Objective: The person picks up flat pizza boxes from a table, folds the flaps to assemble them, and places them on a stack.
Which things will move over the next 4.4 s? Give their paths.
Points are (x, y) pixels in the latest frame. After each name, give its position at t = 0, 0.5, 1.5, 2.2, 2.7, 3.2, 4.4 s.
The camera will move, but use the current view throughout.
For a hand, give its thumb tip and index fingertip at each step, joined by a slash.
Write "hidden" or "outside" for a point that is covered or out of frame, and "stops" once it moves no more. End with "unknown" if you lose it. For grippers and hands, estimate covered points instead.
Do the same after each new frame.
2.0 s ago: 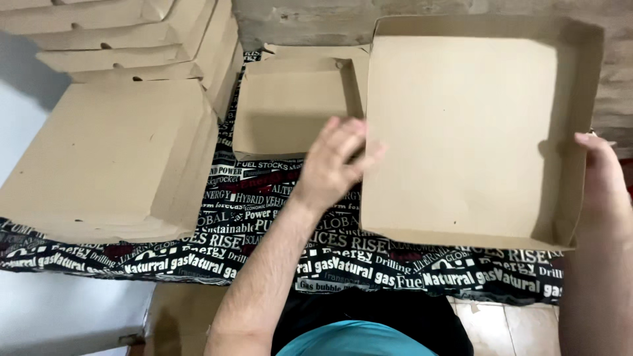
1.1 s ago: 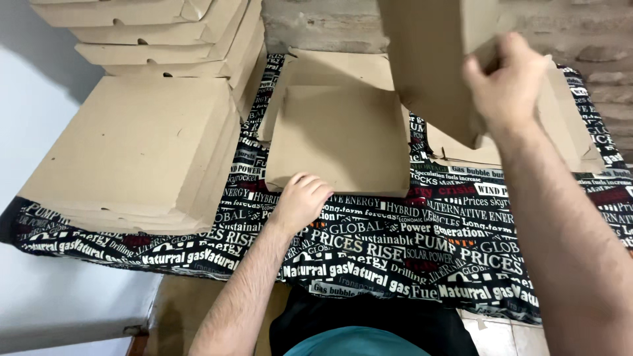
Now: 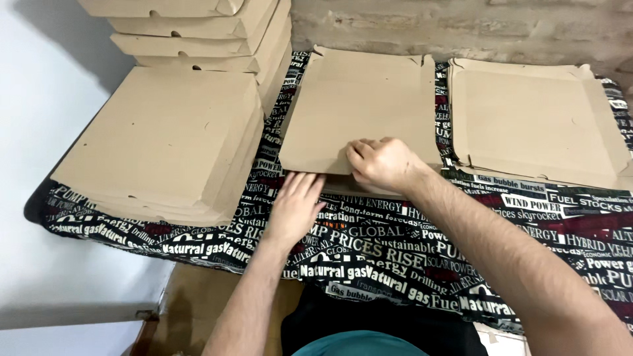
brown cardboard pizza box lid: (358, 124) (359, 134) (363, 131) (363, 136) stops
left hand: (327, 203)/(324, 181) (302, 192)/(283, 191) (306, 193)/(294, 159) (304, 192)/(303, 164) (304, 192)/(303, 164) (312, 195)/(303, 164) (409, 219)/(412, 183)
right hand: (353, 167)/(348, 150) (349, 184)/(345, 165) (373, 176)/(376, 152) (418, 167)/(417, 175) (416, 176)/(422, 185) (416, 190)/(425, 200) (415, 202)/(424, 211)

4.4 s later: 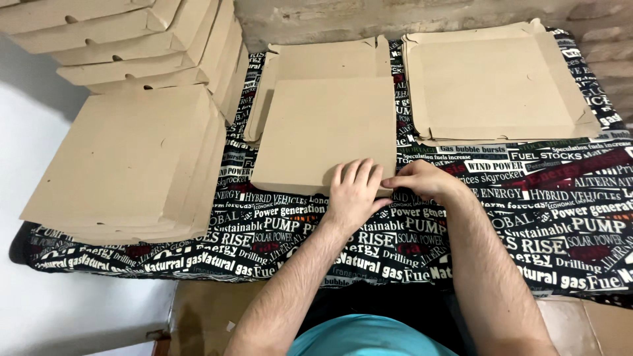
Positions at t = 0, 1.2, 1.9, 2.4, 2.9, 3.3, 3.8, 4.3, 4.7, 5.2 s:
brown cardboard pizza box lid: (326, 132) (336, 100) (308, 99) (126, 164) (96, 152) (104, 147) stops
brown cardboard pizza box base: (326, 60) (326, 60) (326, 60) (326, 60) (326, 60) (326, 60) (326, 60) (323, 91) (327, 88) (391, 131)
left hand: (385, 202)/(380, 166) (266, 132)/(239, 123) (272, 162)/(255, 156) (24, 229)/(32, 206) (48, 206)/(52, 211) (45, 209)/(21, 225) (339, 171)/(337, 154) (354, 144)/(351, 138) (347, 127)/(348, 126) (344, 169)/(344, 167)
right hand: (385, 184)/(396, 192) (402, 140)/(413, 125) (421, 134)/(412, 137) (408, 137)/(409, 156) (407, 139)/(408, 158) (406, 139)/(407, 157) (411, 138)/(409, 145) (409, 139)/(407, 146) (418, 135)/(413, 140) (415, 157)/(426, 155)

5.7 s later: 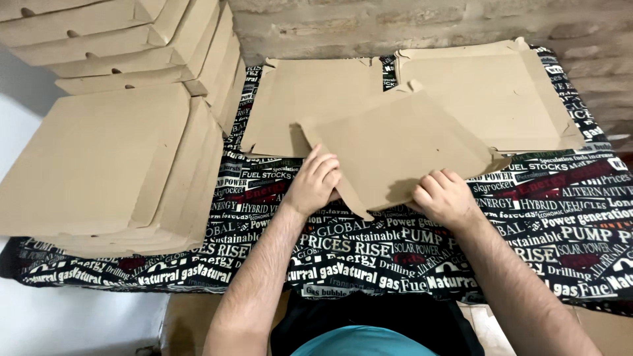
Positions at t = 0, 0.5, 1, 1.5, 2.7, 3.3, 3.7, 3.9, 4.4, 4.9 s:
brown cardboard pizza box base: (398, 148) (402, 137) (406, 134) (403, 131) (378, 139) (380, 136) (384, 136) (390, 136) (382, 134) (393, 158)
left hand: (351, 193)/(337, 176) (358, 196)/(354, 195) (364, 193)/(365, 193) (362, 191)/(359, 186) (355, 211)/(344, 169) (342, 196)/(338, 198) (343, 198)/(339, 202) (352, 195)/(350, 197) (355, 190)/(353, 189) (296, 170)/(299, 174)
right hand: (403, 198)/(420, 192) (391, 196)/(409, 180) (387, 199)/(401, 184) (386, 193)/(399, 180) (393, 193)/(403, 188) (392, 182)/(407, 177) (396, 179)/(410, 175) (392, 183)/(407, 179) (401, 171)/(408, 168) (475, 135)/(466, 127)

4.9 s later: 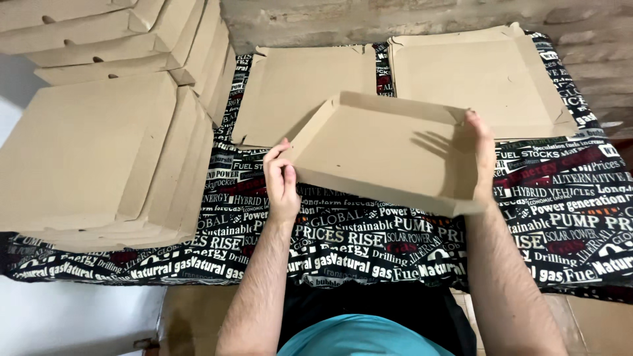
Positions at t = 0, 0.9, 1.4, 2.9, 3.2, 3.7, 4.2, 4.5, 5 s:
brown cardboard pizza box base: (386, 150) (396, 132) (394, 131) (395, 131) (393, 129) (393, 129) (342, 121) (293, 120) (292, 117)
left hand: (288, 164)/(291, 168) (331, 180)/(327, 182) (339, 181)/(337, 181) (332, 187)/(326, 172) (329, 177)/(323, 177) (332, 177)/(328, 176) (304, 173)/(298, 161) (270, 184)/(259, 155) (295, 171)/(288, 161)
right hand: (468, 125)/(459, 117) (414, 168)/(404, 148) (401, 170)/(392, 154) (425, 163)/(417, 136) (423, 171)/(416, 137) (412, 170)/(405, 151) (400, 164)/(414, 141) (438, 147)/(449, 129) (435, 142)/(438, 128)

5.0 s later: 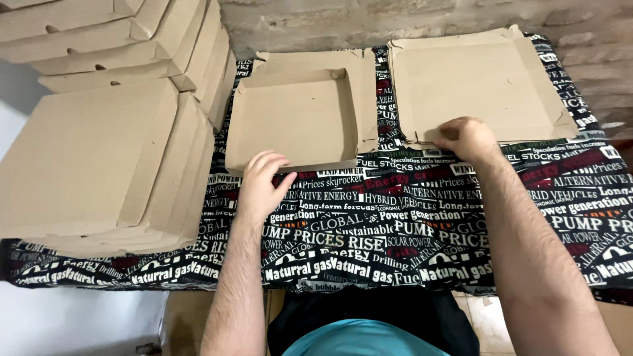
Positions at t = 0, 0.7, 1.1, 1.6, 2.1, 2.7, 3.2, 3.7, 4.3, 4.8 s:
brown cardboard pizza box lid: (475, 87) (468, 120) (478, 132) (491, 137) (491, 140) (492, 138) (496, 124) (506, 145) (536, 138) (511, 142)
left hand: (296, 175)/(289, 164) (385, 182)/(383, 153) (404, 164)/(398, 162) (406, 179)/(403, 173) (412, 182)/(407, 158) (410, 182)/(403, 165) (402, 175)/(399, 156) (399, 187)/(397, 164) (421, 200)/(423, 168) (418, 188)/(414, 182)
right hand: (436, 144)/(440, 130) (449, 152)/(442, 149) (482, 172)/(503, 153) (485, 185)/(502, 159) (467, 186)/(494, 165) (473, 181)/(495, 169) (496, 179)/(598, 161) (615, 154)/(625, 138) (492, 175)/(490, 162) (470, 185)/(484, 159)

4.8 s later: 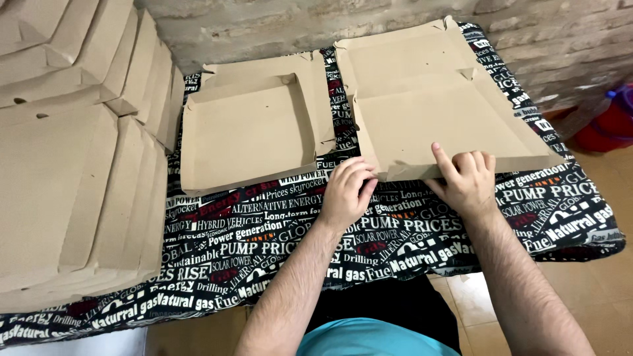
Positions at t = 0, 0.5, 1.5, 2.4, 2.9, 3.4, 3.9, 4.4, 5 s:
brown cardboard pizza box lid: (445, 129) (445, 129) (442, 128) (423, 144) (430, 126) (430, 124) (421, 122) (428, 150) (431, 129)
left hand: (379, 180)/(374, 176) (381, 178)/(381, 170) (390, 186)/(382, 165) (337, 163)/(333, 139) (373, 183)/(372, 173) (372, 181)/(364, 166) (348, 170)/(348, 171) (328, 163)/(294, 138) (368, 178)/(366, 174)
right hand: (426, 171)/(435, 145) (420, 177)/(427, 165) (414, 175)/(416, 176) (474, 158)/(490, 148) (428, 165)/(416, 159) (427, 165)/(415, 154) (471, 157)/(555, 133) (521, 155)/(529, 168) (454, 165)/(448, 149)

